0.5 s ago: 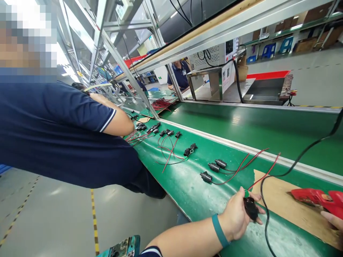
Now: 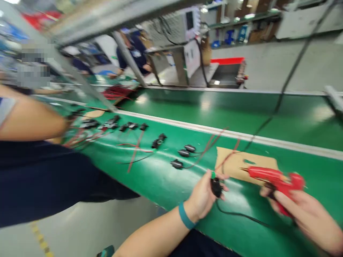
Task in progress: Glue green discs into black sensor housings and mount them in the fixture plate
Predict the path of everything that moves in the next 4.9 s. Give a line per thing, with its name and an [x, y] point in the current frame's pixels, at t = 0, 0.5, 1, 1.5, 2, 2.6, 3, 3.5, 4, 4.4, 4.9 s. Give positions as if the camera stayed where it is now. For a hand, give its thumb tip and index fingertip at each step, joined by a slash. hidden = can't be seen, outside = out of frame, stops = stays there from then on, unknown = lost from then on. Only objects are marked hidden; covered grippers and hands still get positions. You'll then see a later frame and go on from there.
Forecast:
red hot glue gun: [279, 182] [251, 192] [250, 191] [248, 194] [245, 195] [322, 193] [319, 191] stops
black housing with wired green disc: [216, 187] [222, 193] [221, 194] [220, 194] [219, 193] [206, 194] [196, 205] [186, 213] [188, 207] [191, 212] [190, 209]
left hand: [212, 170]/[224, 179] [217, 174]/[231, 180] [217, 174]/[232, 182] [215, 175]/[226, 174] [215, 175]/[224, 172] [202, 176]/[216, 177] [193, 187]/[210, 187] [186, 196]/[200, 205] [190, 205]/[199, 197] [194, 213]/[200, 206] [194, 211]/[199, 194]
right hand: [272, 194]/[261, 199] [253, 203]/[245, 200] [251, 201]/[243, 199] [249, 203]/[238, 188] [247, 205]/[236, 194] [318, 198]/[321, 209] [222, 197]/[217, 189] [197, 198]/[197, 198] [196, 211]/[205, 220] [198, 216]/[208, 227] [203, 232]/[203, 225]

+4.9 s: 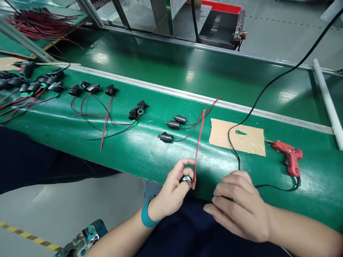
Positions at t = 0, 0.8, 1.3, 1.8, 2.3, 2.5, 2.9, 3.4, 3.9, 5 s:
black housing with wired green disc: [186, 181] [207, 174] [207, 173] [207, 174] [183, 168] [166, 163] [161, 160] [160, 160] [158, 153] [157, 143]
black housing with wired green disc: [142, 106] [142, 106] [142, 106] [142, 106] [142, 106] [142, 106] [142, 106] [142, 106] [142, 106] [141, 94]
left hand: [192, 182]/[196, 165] [210, 171]/[209, 165] [212, 170]/[208, 163] [212, 172]/[206, 165] [187, 170]/[186, 162] [173, 163]/[171, 158] [165, 159]/[164, 155] [164, 161]/[163, 154] [163, 153]/[159, 145] [143, 98]/[146, 88]
right hand: [206, 201]/[206, 195] [208, 173]/[207, 171] [206, 174]/[208, 170] [206, 175]/[208, 173] [196, 183]/[199, 181] [199, 144]/[200, 152] [189, 156]/[189, 159] [186, 160]/[186, 162] [187, 160]/[187, 163] unknown

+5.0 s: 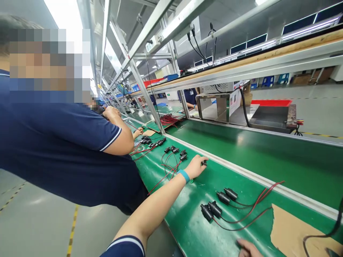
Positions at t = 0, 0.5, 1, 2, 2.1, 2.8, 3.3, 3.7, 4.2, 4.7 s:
black housing with wired green disc: [204, 163] [257, 235] outside outside outside outside [249, 239] outside outside outside
left hand: [205, 167]/[209, 161] outside/[262, 229] outside outside outside outside [257, 226]/[261, 233] outside outside outside

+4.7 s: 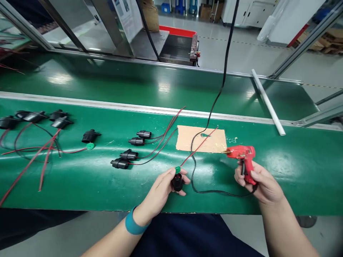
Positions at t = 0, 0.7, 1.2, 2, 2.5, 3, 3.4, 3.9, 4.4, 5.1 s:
red hot glue gun: [244, 156] [233, 152] [233, 152] [233, 152] [237, 150] [241, 149] [244, 148] [287, 140] [214, 168] [210, 170]
black housing with wired green disc: [177, 182] [170, 197] [146, 204] [154, 204] [164, 170] [178, 167] [181, 165] [179, 169] [182, 177] [182, 181]
left hand: [175, 168]/[187, 173] [169, 187]/[182, 190] [151, 200]/[153, 208] [155, 183]/[168, 193] [155, 156]/[171, 162] [173, 154]/[181, 160] [176, 152]/[184, 160] [174, 154]/[184, 161] [177, 160]/[191, 163] [179, 162]/[193, 167]
right hand: [251, 171]/[241, 168] [184, 182]/[174, 175] [154, 197]/[158, 199] [166, 184]/[165, 183] unknown

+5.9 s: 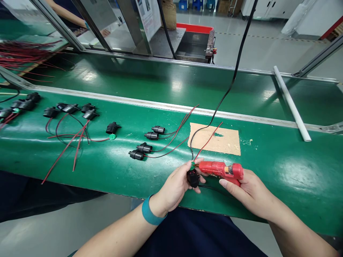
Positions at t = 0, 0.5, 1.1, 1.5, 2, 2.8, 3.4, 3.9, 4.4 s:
red hot glue gun: [221, 171] [220, 174] [258, 150] [250, 151] stops
black housing with wired green disc: [193, 178] [192, 176] [181, 177] [173, 192] [160, 191] [164, 195] [164, 192] [175, 190] [177, 188]
left hand: [191, 161]/[203, 161] [192, 161]/[199, 156] [181, 162]/[195, 162] [173, 180]/[189, 184] [159, 189]/[170, 177] [169, 195]/[173, 190] [167, 193]/[165, 167] [173, 184]/[180, 182] [178, 185]/[180, 181]
right hand: [222, 182]/[210, 170] [221, 184]/[215, 184] [259, 152]/[253, 160] [191, 175]/[186, 164] [170, 192]/[176, 196] [171, 199]/[175, 205] [170, 204]/[162, 187] [175, 191]/[171, 189] [177, 190]/[175, 186]

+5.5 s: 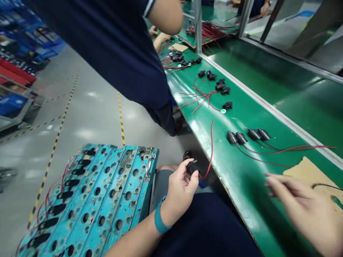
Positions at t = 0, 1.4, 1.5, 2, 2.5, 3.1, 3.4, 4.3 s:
black housing with wired green disc: [192, 169] [111, 186] [113, 187] [125, 183] [113, 199] outside outside hidden
left hand: [196, 171]/[194, 161] [107, 180]/[122, 193] [112, 179]/[127, 191] [119, 184]/[133, 177] [100, 205]/[122, 189] outside/[79, 236] outside/[79, 250] unknown
right hand: [271, 182]/[266, 181] [103, 189]/[107, 190] [108, 184]/[109, 187] [161, 154]/[162, 153] [154, 168]/[161, 172] [161, 174]/[165, 169] [157, 177]/[161, 171] outside

